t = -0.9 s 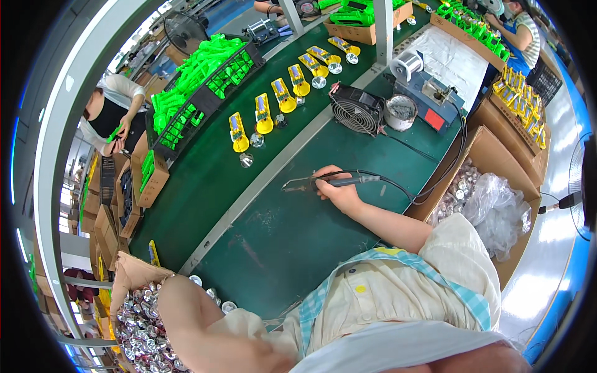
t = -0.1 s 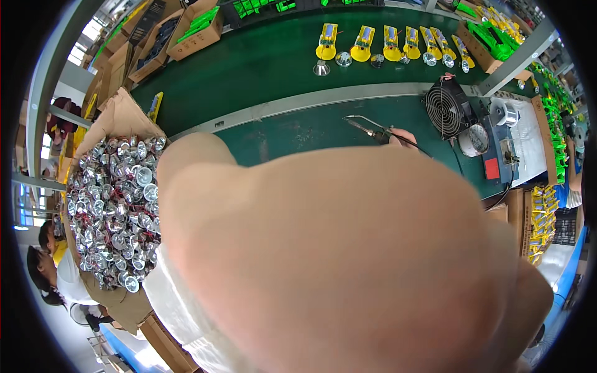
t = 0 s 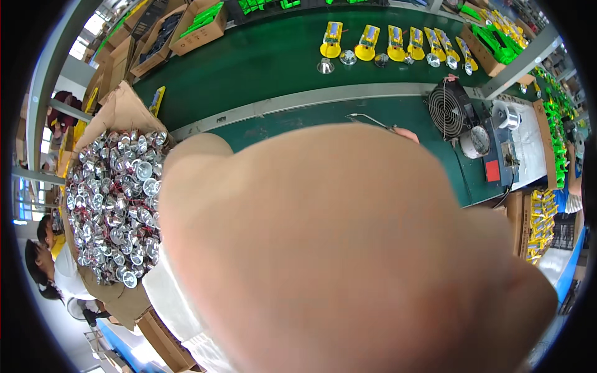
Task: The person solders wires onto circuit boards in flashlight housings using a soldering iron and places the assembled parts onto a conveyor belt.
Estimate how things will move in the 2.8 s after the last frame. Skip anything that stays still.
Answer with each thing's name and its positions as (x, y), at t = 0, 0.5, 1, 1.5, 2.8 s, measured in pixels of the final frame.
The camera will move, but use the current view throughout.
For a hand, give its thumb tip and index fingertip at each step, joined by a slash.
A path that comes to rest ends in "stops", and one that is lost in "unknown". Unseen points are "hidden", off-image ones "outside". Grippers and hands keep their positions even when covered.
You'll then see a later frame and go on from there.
soldering iron: (385, 128) (392, 135) (399, 142) (405, 150) (404, 154)
left hand: (411, 251)/(432, 230) (345, 291)/(334, 295) (363, 250)/(363, 237) (187, 100)/(182, 102) (257, 172)/(207, 120)
right hand: (395, 141)/(396, 135) (401, 149)/(403, 142) (403, 143)/(403, 136) (407, 146)/(408, 140) (409, 153)/(409, 145)

